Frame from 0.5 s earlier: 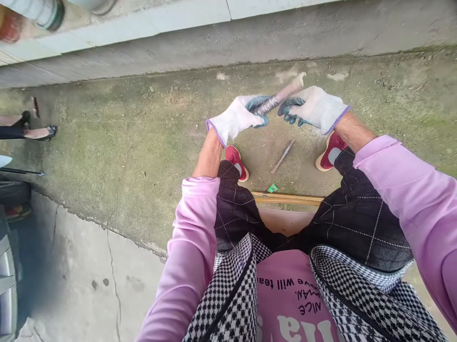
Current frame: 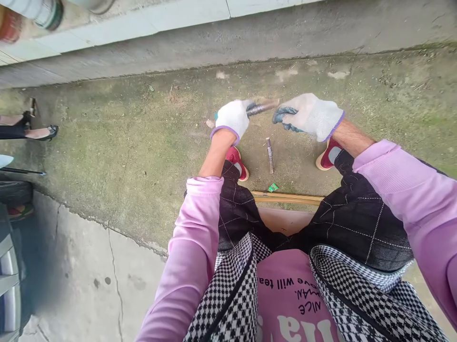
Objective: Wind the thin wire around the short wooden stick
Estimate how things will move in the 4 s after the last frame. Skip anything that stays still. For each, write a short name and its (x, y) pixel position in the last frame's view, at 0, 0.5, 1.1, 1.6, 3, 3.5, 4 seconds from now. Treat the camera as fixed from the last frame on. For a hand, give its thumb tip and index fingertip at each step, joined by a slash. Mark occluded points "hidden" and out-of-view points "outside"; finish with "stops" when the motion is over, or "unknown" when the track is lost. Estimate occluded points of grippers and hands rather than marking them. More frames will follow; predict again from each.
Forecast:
thick wooden stick wound with wire: (251, 111) (267, 102) (257, 124) (268, 108) (262, 90) (250, 117) (264, 98)
left hand: (254, 120)/(252, 109) (266, 121)/(274, 105) (253, 132)/(256, 125) (265, 127)/(274, 113) (268, 112)/(269, 94) (250, 121)/(248, 113) (274, 117)/(273, 103)
right hand: (278, 120)/(272, 125) (290, 109)/(280, 113) (277, 128)/(274, 135) (288, 114)/(278, 118) (278, 109)/(272, 112) (274, 121)/(270, 125) (279, 113)/(273, 117)

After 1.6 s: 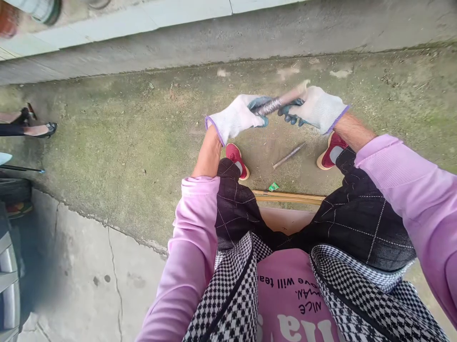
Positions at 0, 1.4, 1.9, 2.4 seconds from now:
thick wooden stick wound with wire: (270, 106) (264, 88) (251, 116) (266, 95)
left hand: (267, 125)/(276, 111) (270, 110)/(271, 92) (251, 119)/(249, 111) (276, 115)/(275, 101)
right hand: (290, 113)/(280, 116) (279, 107)/(273, 110) (275, 120)/(271, 124) (280, 111)/(274, 115)

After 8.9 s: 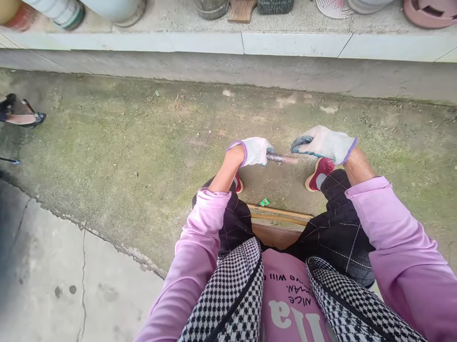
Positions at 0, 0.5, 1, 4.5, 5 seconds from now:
thick wooden stick wound with wire: (268, 132) (274, 113) (271, 110) (303, 127) (289, 139)
right hand: (294, 151)/(292, 154) (285, 136)/(285, 136) (265, 140)/(272, 130) (309, 139)/(314, 136) (293, 157)/(295, 149)

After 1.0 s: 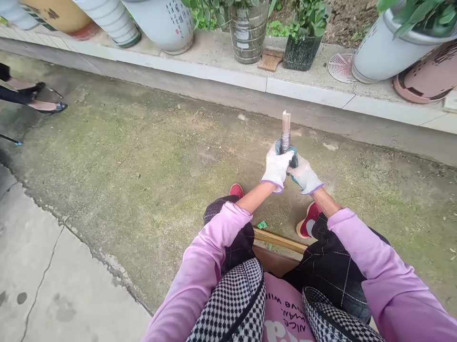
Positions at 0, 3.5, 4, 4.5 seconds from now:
thick wooden stick wound with wire: (285, 141) (310, 159) (300, 169) (303, 166)
right hand: (276, 165)/(283, 157) (314, 171)/(319, 169) (304, 186)/(305, 178) (310, 175)/(314, 175)

